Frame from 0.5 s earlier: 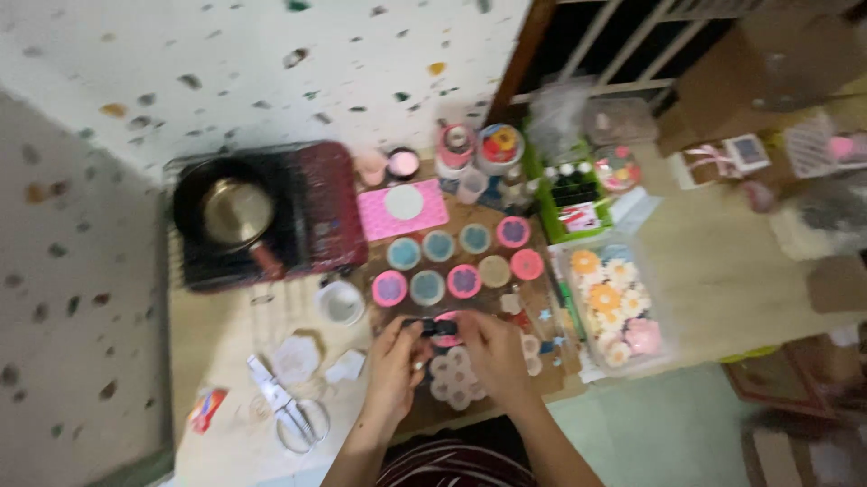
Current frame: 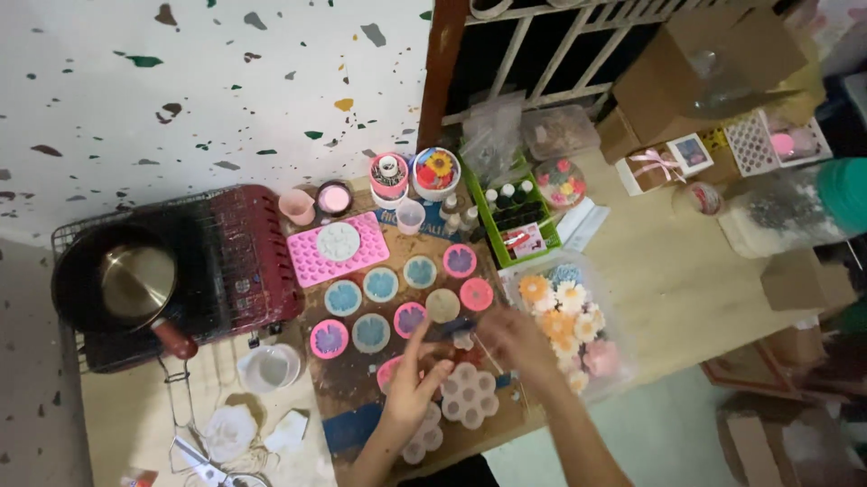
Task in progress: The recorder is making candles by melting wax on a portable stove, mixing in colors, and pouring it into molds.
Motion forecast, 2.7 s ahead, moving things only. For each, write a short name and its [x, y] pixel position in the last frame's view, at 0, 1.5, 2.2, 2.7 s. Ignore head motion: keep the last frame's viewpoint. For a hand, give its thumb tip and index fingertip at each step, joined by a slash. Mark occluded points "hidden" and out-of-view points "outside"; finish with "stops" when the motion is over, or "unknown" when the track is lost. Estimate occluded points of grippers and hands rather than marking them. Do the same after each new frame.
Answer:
left hand: [443, 361]/[432, 329] [282, 416]/[248, 408] [287, 377]/[237, 362] [290, 389]/[258, 356]
right hand: [487, 326]/[480, 326] [491, 355]/[508, 352] [316, 363]/[321, 350] [274, 377]/[271, 368]

